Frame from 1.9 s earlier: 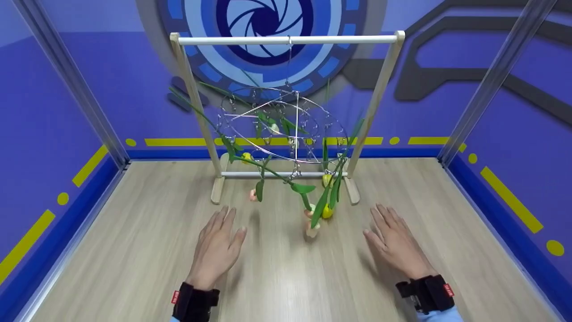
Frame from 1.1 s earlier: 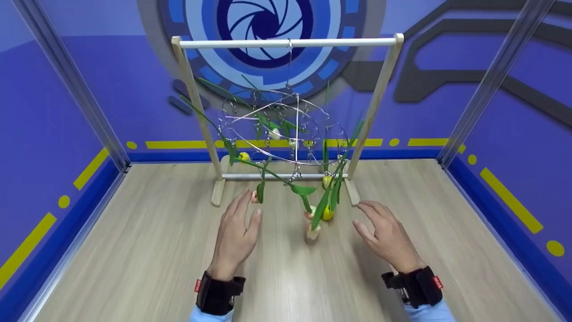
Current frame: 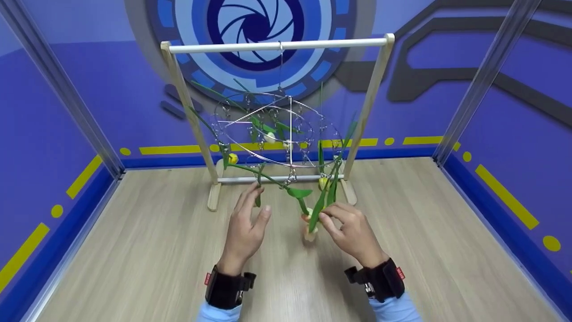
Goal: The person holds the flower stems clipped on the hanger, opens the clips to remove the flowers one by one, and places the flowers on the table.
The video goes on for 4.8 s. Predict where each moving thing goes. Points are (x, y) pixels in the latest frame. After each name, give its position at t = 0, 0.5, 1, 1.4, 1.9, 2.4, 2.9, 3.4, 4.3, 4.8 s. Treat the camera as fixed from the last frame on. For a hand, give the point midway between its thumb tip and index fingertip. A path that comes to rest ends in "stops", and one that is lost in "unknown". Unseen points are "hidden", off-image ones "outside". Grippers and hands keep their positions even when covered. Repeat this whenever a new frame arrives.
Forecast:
pink tulip: (259, 183) (264, 188) (278, 193) (293, 197) (306, 198) (311, 198) stops
left hand: (269, 200) (276, 202) (289, 209) (303, 214) (314, 214) (304, 205) (301, 185) (300, 179) (304, 182) (302, 185)
right hand: (323, 218) (310, 217) (306, 214) (306, 212) (310, 210) stops

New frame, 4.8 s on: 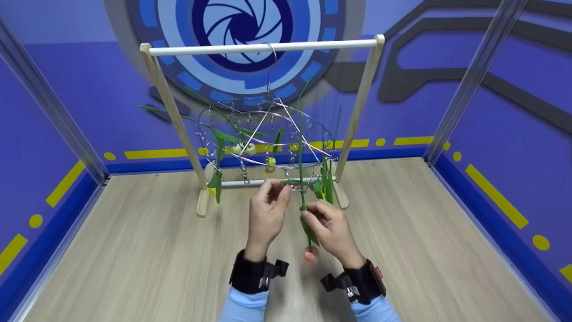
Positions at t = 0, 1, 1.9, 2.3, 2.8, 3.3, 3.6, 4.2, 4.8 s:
pink tulip: (303, 203) (304, 204) (307, 204) (307, 204) (307, 205) (309, 205) (310, 206) (313, 207) (334, 208)
left hand: (293, 190) (293, 193) (293, 193) (292, 192) (289, 189) (283, 184) (285, 186) (281, 200) (283, 213)
right hand: (305, 215) (306, 216) (309, 215) (309, 214) (309, 215) (311, 216) (312, 216) (314, 217) (335, 218)

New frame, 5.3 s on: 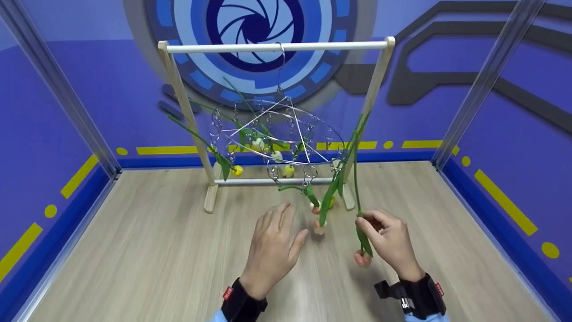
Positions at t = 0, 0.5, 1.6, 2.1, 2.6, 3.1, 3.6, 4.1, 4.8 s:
pink tulip: (359, 212) (370, 211) (392, 218) (393, 223) (392, 228) (391, 232) stops
left hand: (304, 220) (319, 229) (322, 234) (330, 242) (335, 252) (337, 257) (337, 256) (336, 254) (333, 250)
right hand: (360, 222) (372, 221) (394, 228) (394, 233) (393, 237) (395, 242) (394, 244) (395, 245) (399, 238)

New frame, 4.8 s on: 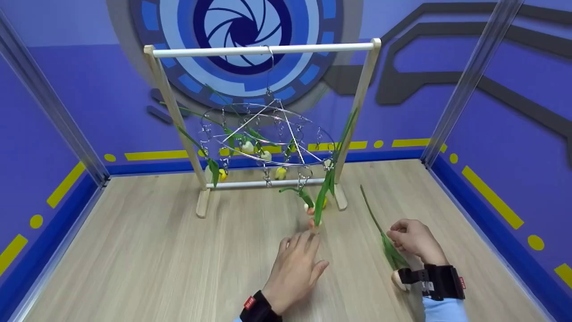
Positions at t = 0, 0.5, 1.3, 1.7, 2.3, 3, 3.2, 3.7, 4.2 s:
pale pink tulip: (302, 193) (302, 193) (302, 193) (302, 193) (312, 201) (315, 204) (314, 203) (304, 207) (299, 210)
left hand: (327, 251) (316, 238) (299, 201) (300, 196) (305, 197) (308, 199) (305, 196) (302, 192) (299, 192)
right hand: (391, 236) (386, 230) (344, 218) (323, 209) (315, 204) (315, 208) (313, 211) (304, 218) (300, 223)

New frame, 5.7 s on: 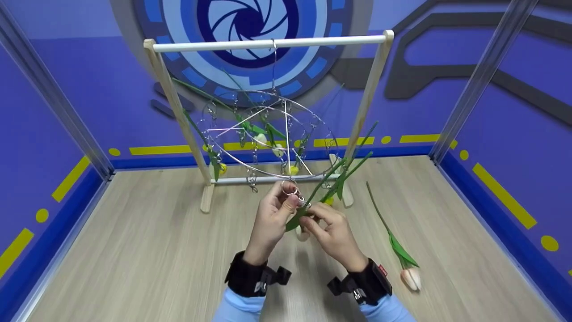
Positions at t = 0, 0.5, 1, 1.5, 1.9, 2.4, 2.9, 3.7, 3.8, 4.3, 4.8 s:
pale pink tulip: (304, 208) (304, 209) (306, 207) (306, 208) (306, 208) (308, 209) (311, 207) (321, 203) (321, 204) (330, 203) (341, 199)
left hand: (301, 196) (300, 197) (299, 198) (298, 198) (297, 199) (298, 199) (296, 195) (289, 188) (291, 189) (292, 198) (294, 211)
right hand: (303, 220) (304, 220) (305, 220) (305, 220) (306, 221) (308, 222) (309, 221) (316, 219) (318, 218) (329, 214) (340, 213)

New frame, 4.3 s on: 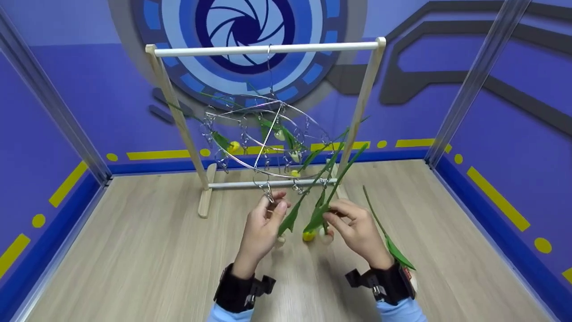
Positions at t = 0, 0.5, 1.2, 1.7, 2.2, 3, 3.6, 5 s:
pale pink tulip: (326, 206) (337, 202) (356, 199) (366, 193) (369, 194) (366, 207) (364, 223) (362, 233)
left hand: (289, 201) (290, 215) (306, 220) (318, 228) (326, 234) (329, 240) (330, 244) (332, 251)
right hand: (326, 217) (337, 216) (357, 211) (367, 207) (370, 207) (369, 223) (366, 232) (366, 243)

